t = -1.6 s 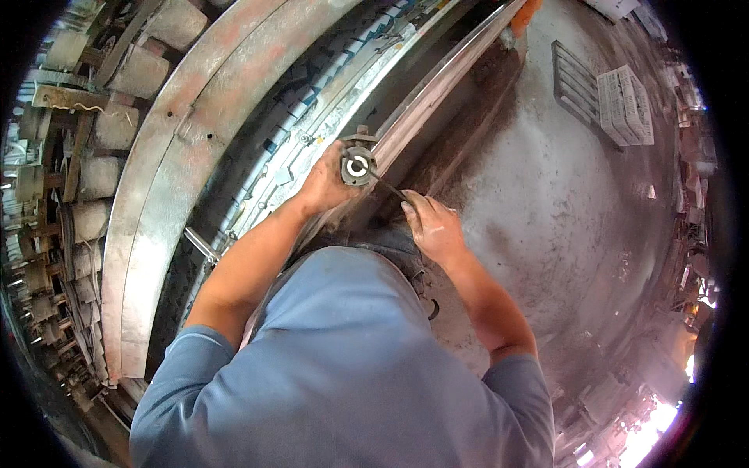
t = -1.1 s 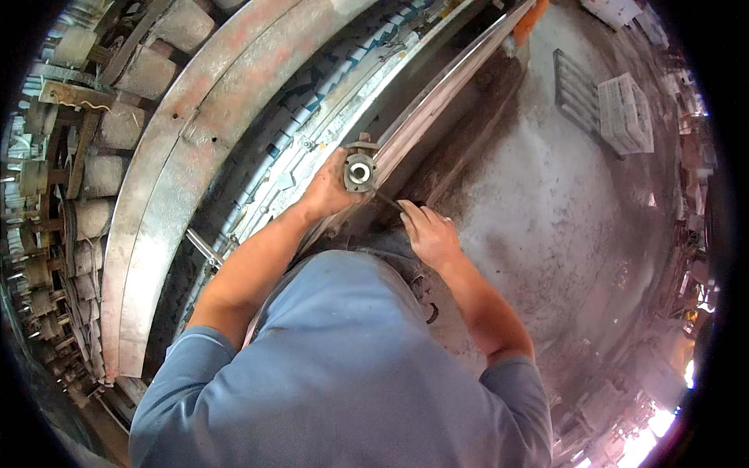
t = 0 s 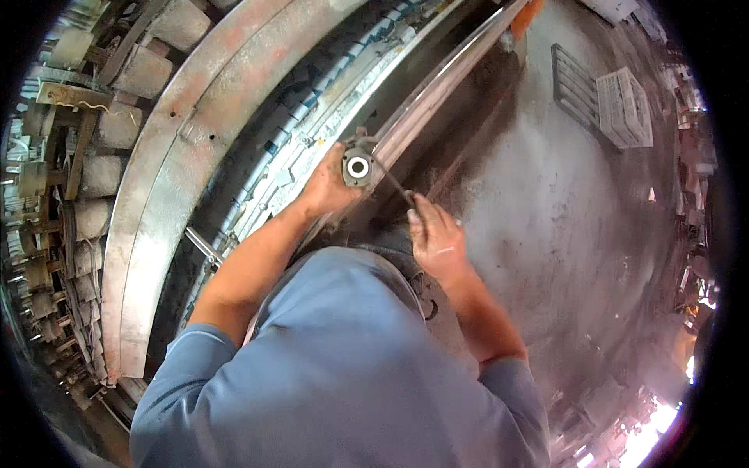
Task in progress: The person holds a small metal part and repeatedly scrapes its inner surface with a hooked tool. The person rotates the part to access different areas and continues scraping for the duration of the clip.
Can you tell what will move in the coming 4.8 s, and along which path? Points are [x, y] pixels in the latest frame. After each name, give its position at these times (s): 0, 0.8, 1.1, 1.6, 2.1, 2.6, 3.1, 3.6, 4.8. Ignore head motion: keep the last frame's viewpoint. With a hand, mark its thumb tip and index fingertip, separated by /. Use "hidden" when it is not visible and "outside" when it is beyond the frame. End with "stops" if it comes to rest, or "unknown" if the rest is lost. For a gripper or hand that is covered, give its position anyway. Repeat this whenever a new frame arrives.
round metal housing with bracket: [357, 165] [358, 171] [356, 172] [355, 168] [355, 171] [360, 174] [357, 179] [360, 180] [355, 184]
dark ring-ended wrench tool: [410, 200] [403, 221] [402, 220] [411, 206] [475, 168] [427, 153] [413, 159] [410, 151] [409, 160]
shiny metal bearing ring: [357, 167] [358, 174] [356, 174] [356, 170] [355, 172] [361, 175] [357, 182] [363, 185] [355, 188]
left hand: [360, 192]/[354, 155] [365, 188]/[354, 155] [361, 194]/[354, 160] [365, 190]/[355, 156] [367, 192]/[351, 160] [375, 191]/[352, 160] [371, 195]/[354, 162] [372, 196]/[363, 160] [368, 208]/[351, 164]
right hand: [409, 221]/[411, 202] [406, 230]/[411, 215] [408, 228]/[410, 212] [409, 222]/[414, 207] [455, 156]/[441, 185] [425, 135]/[415, 161] [418, 136]/[411, 165] [417, 124]/[411, 150] [418, 133]/[413, 161]

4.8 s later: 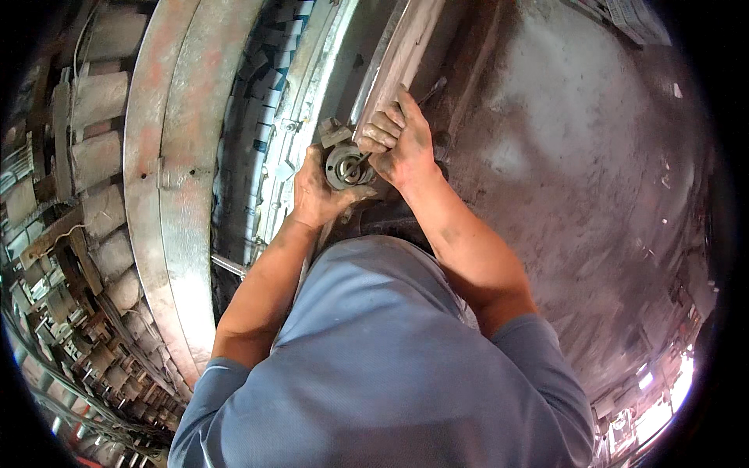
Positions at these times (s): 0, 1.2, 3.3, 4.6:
round metal housing with bracket: [346, 166] [282, 196] [344, 278] [466, 385]
dark ring-ended wrench tool: [398, 124] [392, 126] [319, 205] [438, 385]
shiny metal bearing ring: [349, 171] [372, 182] [374, 231] hidden
left hand: [370, 189]/[334, 145] [232, 184]/[279, 176] [312, 288]/[317, 269] [462, 388]/[456, 384]
right hand: [400, 86]/[403, 123] [389, 77]/[390, 106] [279, 200]/[278, 221] [453, 386]/[454, 378]

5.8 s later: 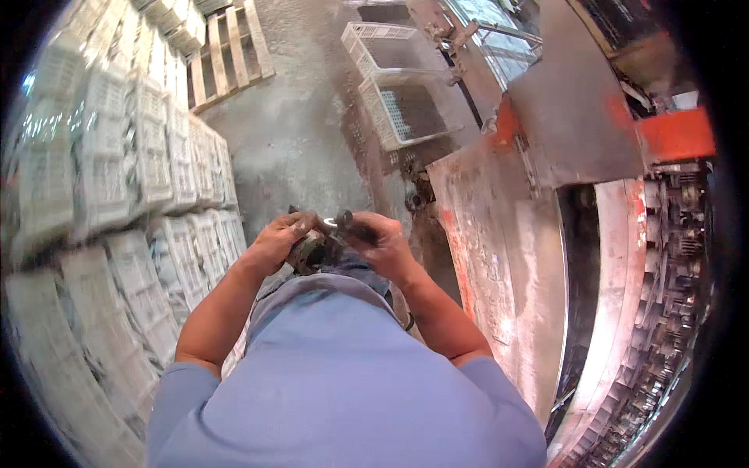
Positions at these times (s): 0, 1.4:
round metal housing with bracket: [309, 249] outside
dark ring-ended wrench tool: [351, 226] outside
shiny metal bearing ring: [330, 222] outside
left hand: [311, 216]/[323, 221] outside
right hand: [346, 237]/[341, 218] outside

